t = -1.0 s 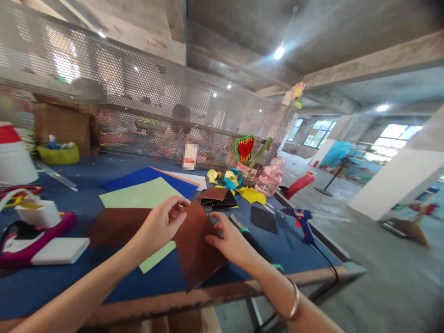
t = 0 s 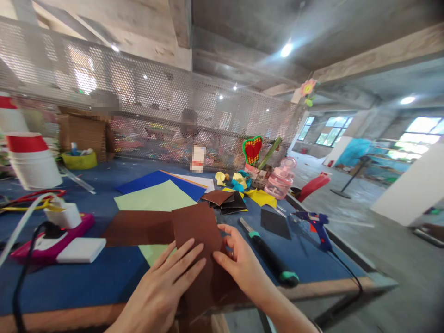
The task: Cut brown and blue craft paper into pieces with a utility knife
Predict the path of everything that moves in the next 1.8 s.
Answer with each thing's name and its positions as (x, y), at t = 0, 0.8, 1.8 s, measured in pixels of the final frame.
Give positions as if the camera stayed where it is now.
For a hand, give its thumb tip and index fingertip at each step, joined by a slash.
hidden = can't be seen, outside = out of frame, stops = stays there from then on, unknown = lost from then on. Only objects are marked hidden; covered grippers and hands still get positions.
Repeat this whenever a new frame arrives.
left hand: (176, 280)/(207, 261) (188, 262)/(202, 243) (187, 301)/(204, 262)
right hand: (214, 253)/(216, 228) (249, 243)/(256, 219) (213, 279)/(203, 280)

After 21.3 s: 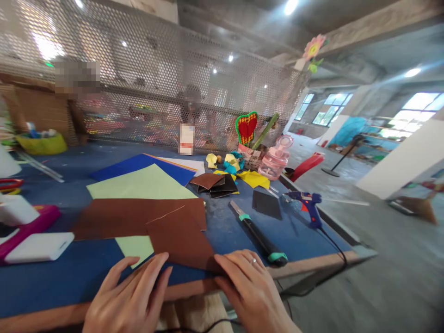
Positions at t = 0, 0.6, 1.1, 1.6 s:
small brown craft paper sheet: (180, 240) (179, 253) (183, 242) (172, 281)
left hand: (163, 270)/(168, 253) (145, 273)/(160, 264) (149, 249)/(153, 246) (139, 259)/(148, 230)
right hand: (223, 270)/(215, 258) (237, 286)/(226, 263) (190, 273)/(184, 253) (207, 284)/(185, 264)

